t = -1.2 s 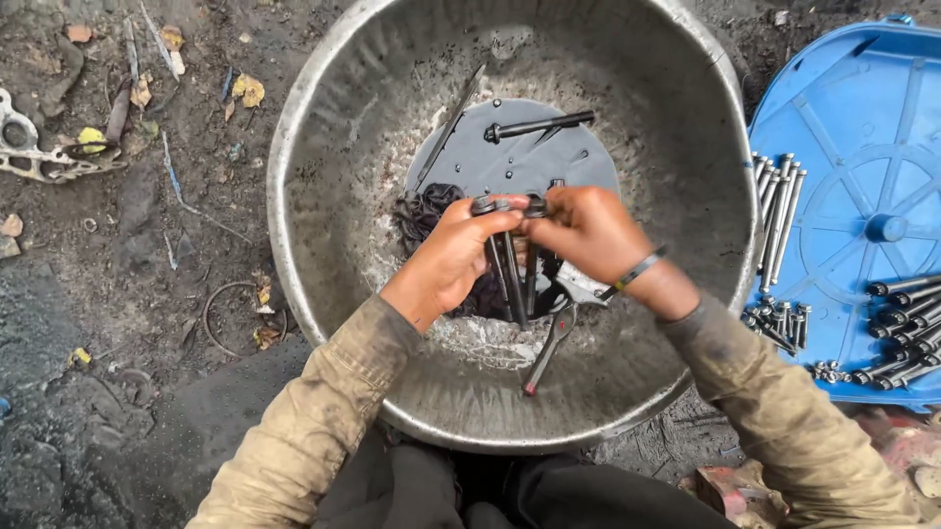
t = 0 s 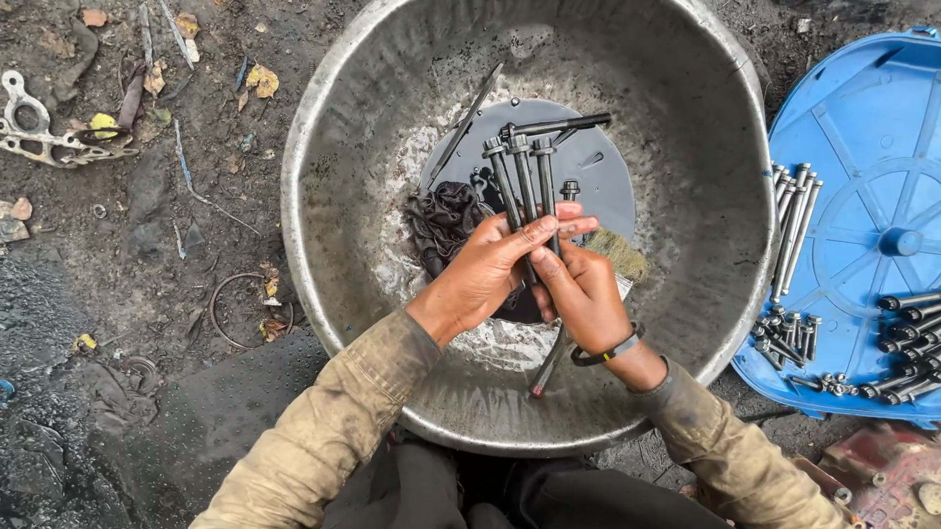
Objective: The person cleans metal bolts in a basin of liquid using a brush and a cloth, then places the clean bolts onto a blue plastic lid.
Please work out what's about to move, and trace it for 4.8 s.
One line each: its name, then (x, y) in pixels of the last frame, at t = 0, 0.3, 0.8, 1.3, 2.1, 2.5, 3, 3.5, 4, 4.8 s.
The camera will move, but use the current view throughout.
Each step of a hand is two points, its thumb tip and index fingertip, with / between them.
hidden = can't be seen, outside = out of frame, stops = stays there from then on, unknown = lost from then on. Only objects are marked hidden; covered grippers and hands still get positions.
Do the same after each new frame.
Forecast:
bunch of long dark bolts: (526, 206) (510, 203) (486, 197) (491, 203) (451, 178) (441, 150) (473, 188) (476, 168) (474, 180) (471, 199)
brush with red-tipped handle: (581, 306) (581, 306) (587, 275) (682, 240) (622, 253) (621, 233) (660, 266) (654, 254) (633, 167) (691, 277)
left hand: (544, 216)/(574, 206) (536, 215)/(555, 210) (512, 217)/(505, 221) (505, 222)/(490, 237) (467, 193)/(471, 204) (451, 204)/(454, 170) (432, 199)/(450, 147) (434, 183)/(445, 146) (477, 214)/(478, 208) (482, 221)/(477, 230)
right hand: (539, 252)/(530, 270) (533, 277)/(545, 280) (598, 278)/(584, 258) (582, 216)/(598, 173) (588, 250)/(586, 221) (527, 181)/(539, 139) (555, 244)/(559, 212) (545, 218)/(559, 183) (561, 164)/(573, 132) (552, 230)/(558, 193)

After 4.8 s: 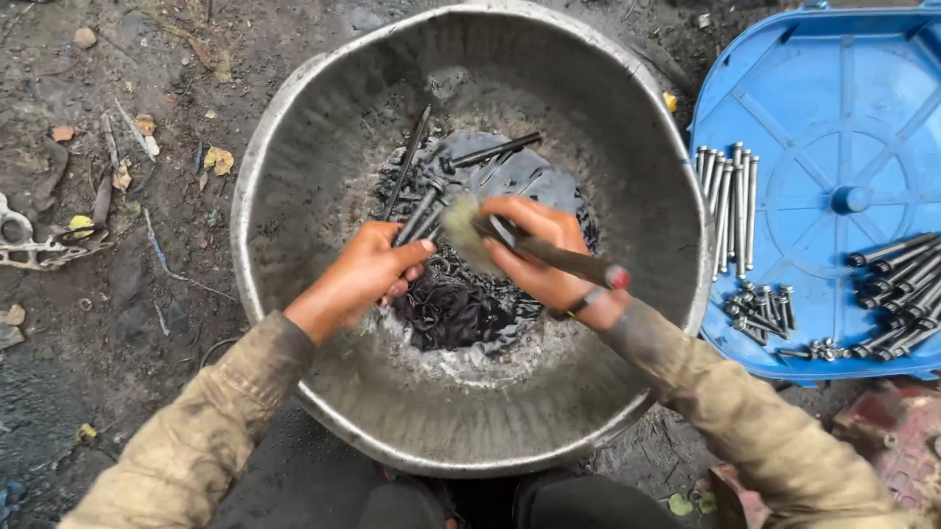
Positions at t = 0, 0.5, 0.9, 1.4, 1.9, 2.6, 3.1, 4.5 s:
bunch of long dark bolts: (416, 225) (381, 231) (391, 234) (411, 258) (415, 274) (445, 281) (442, 263) hidden
brush with red-tipped handle: (526, 245) (525, 273) (548, 239) (432, 209) (535, 233) (470, 188) (565, 222) (511, 244)
left hand: (429, 243)/(428, 252) (392, 227)/(410, 249) (400, 229)/(416, 253) (426, 268)/(412, 274) (420, 265)/(420, 296) (442, 295)/(448, 311) (461, 294)/(468, 283) (449, 248)/(431, 235)
right hand: (484, 239)/(479, 204) (496, 269)/(485, 239) (490, 240)/(488, 208) (413, 207)/(400, 173) (517, 247)/(514, 215) (450, 196)/(448, 168) (533, 231)/(535, 201) (475, 240)/(476, 209)

